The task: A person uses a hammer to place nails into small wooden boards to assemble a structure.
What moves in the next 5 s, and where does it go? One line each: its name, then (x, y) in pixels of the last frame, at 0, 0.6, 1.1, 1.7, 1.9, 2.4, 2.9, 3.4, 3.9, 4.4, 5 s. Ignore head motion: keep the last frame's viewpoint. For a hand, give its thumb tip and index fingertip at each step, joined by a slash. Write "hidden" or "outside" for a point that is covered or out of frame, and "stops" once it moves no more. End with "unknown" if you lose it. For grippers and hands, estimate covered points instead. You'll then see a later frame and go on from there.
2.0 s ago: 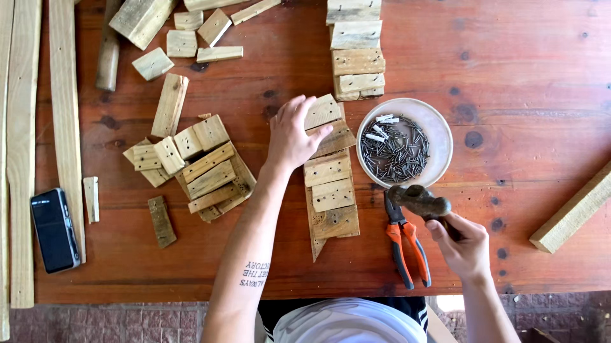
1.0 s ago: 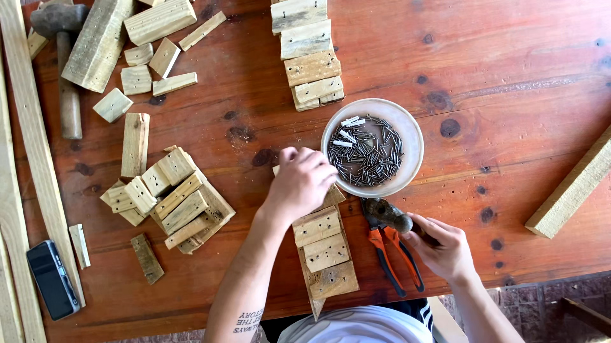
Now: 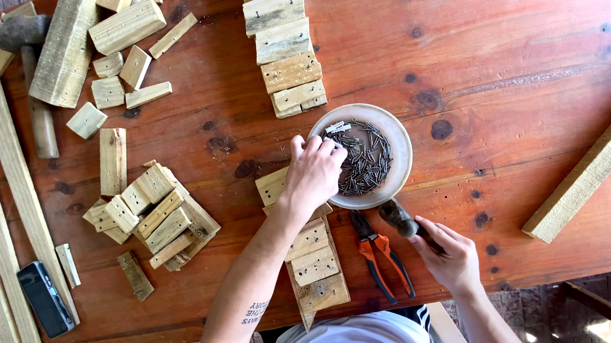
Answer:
ball-peen hammer: (407, 225) (409, 223) (408, 222) (408, 222) (411, 221) (412, 220) (412, 218) (411, 217) (412, 217) (413, 214) (381, 226)
small metal nail: hidden hidden hidden hidden hidden hidden hidden hidden hidden (261, 192) (255, 224)
left hand: (331, 164)/(339, 158) (344, 154)/(352, 151) (360, 154)/(365, 147) (312, 151)/(326, 149) (303, 154)/(309, 154) (311, 159)/(322, 150) (311, 162)/(317, 150) (312, 161)/(321, 140) (312, 155)/(317, 148) (268, 188)/(270, 189) (261, 222)/(261, 215)
right hand: (413, 236)/(417, 220) (415, 234)/(419, 218) (415, 231)/(418, 217) (416, 233)/(419, 217) (416, 232)/(418, 218) (416, 232)/(420, 218) (416, 231)/(419, 218) (416, 231)/(418, 217) (416, 231)/(419, 217) (417, 229)/(421, 212) (386, 239)/(390, 223)

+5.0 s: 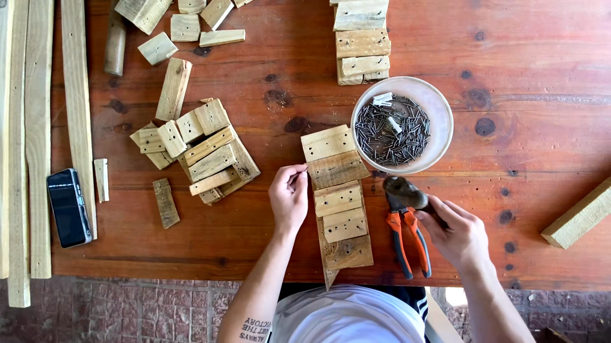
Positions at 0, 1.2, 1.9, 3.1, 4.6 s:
ball-peen hammer: (415, 199) (405, 194) (406, 189) (384, 170) (372, 177)
small metal nail: (296, 174) (342, 162) (347, 160) (349, 158) hidden
left hand: (301, 174)/(303, 167) (338, 160)/(349, 149) (348, 159)/(347, 160) (349, 163)/(347, 155) (335, 174)/(337, 168)
right hand: (418, 212)/(425, 197) (408, 211)/(416, 195) (408, 206)/(414, 190) (384, 188)/(393, 171) (383, 191)/(394, 188)

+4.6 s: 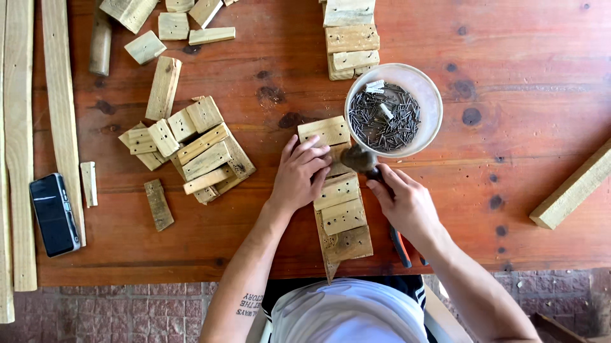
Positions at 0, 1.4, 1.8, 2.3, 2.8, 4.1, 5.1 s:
ball-peen hammer: (368, 166) (402, 195) (400, 193) (401, 193) (401, 190) (406, 187) (338, 161)
left hand: (330, 166)/(332, 160) (359, 105)/(362, 109) (362, 109)/(362, 117) (363, 106)/(364, 113) (357, 109)/(365, 108) (303, 160)/(314, 129) (309, 160)/(296, 130)
right hand: (379, 179)/(389, 175) (411, 207)/(411, 189) (410, 206)/(410, 188) (410, 206)/(411, 187) (409, 203)/(411, 186) (409, 203)/(413, 189) (346, 177)/(349, 162)

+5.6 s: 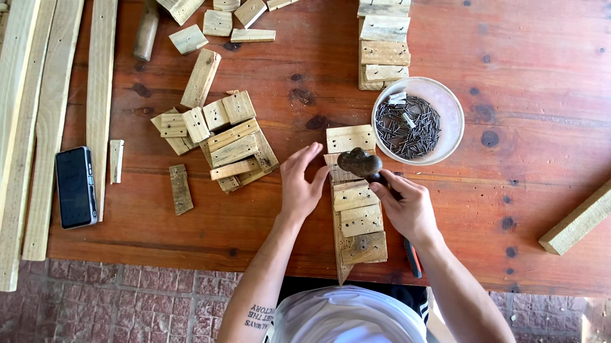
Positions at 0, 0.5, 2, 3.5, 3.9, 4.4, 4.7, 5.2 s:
ball-peen hammer: (368, 170) (400, 183) (432, 196) (432, 194) stops
left hand: (331, 169)/(319, 142) (336, 178)/(324, 156) (348, 151)/(344, 140) (392, 117)/(395, 111) (388, 124)/(393, 124) (396, 123)/(402, 119) (396, 124)/(411, 116) (389, 139)/(394, 137)
right hand: (373, 186)/(377, 173) (397, 192)/(404, 188) (436, 210)/(439, 197) (437, 206)/(441, 193) stops

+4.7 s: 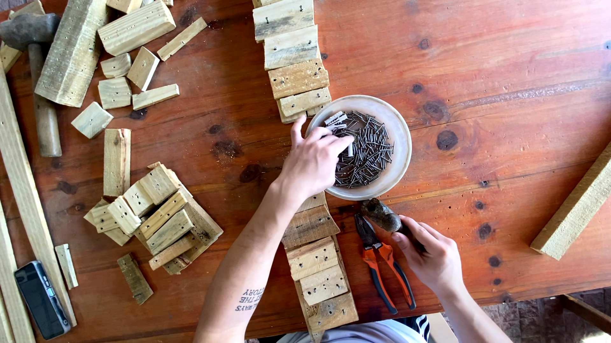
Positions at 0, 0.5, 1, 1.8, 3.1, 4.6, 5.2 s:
ball-peen hammer: (390, 222) (391, 221) (391, 222) (391, 220) (353, 211) (355, 208) (383, 216)
small metal nail: hidden hidden (332, 166) (309, 191) (312, 195) hidden hidden
left hand: (332, 157)/(347, 141) (330, 173)/(337, 167) (329, 164)/(334, 167) (311, 192)/(314, 192) (313, 199)/(310, 194) (298, 209)/(300, 201) (321, 202)/(323, 198)
right hand: (398, 235)/(400, 218) (398, 236)/(400, 219) (398, 235)/(401, 219) (397, 234)/(399, 219) (354, 232)/(359, 210) (355, 231)/(360, 211) (388, 235)/(391, 216)

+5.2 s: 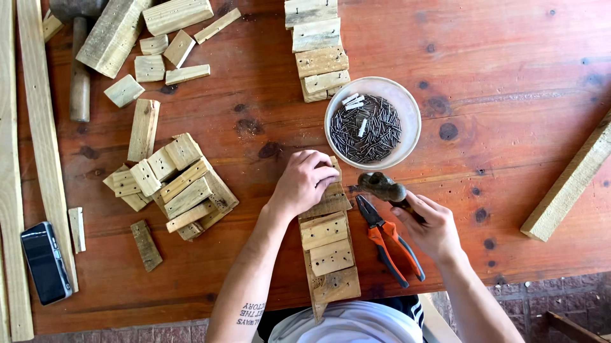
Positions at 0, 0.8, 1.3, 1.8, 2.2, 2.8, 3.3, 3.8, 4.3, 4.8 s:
ball-peen hammer: (390, 192) (391, 204) (392, 204) (390, 202) (390, 202) (391, 200) (390, 198) (389, 195) (346, 188) (326, 179)
small metal nail: hidden hidden hidden hidden (340, 118) (302, 162) (299, 172) (297, 181) stops
left hand: (334, 177)/(336, 175) (333, 124)/(340, 107) (329, 128)/(335, 130) (331, 132)/(341, 129) (340, 121)/(337, 122) (300, 164)/(310, 155) (290, 181)/(311, 160) (299, 185)/(301, 178) (298, 183)/(297, 184) (299, 187)/(296, 180)
right hand: (394, 210)/(398, 192) (397, 217)/(400, 197) (398, 217)/(401, 196) (397, 214)/(400, 194) (396, 214)/(400, 195) (397, 215)/(401, 197) (395, 215)/(401, 197) (392, 211)/(399, 194) (355, 203)/(355, 189) (334, 196)/(337, 178)

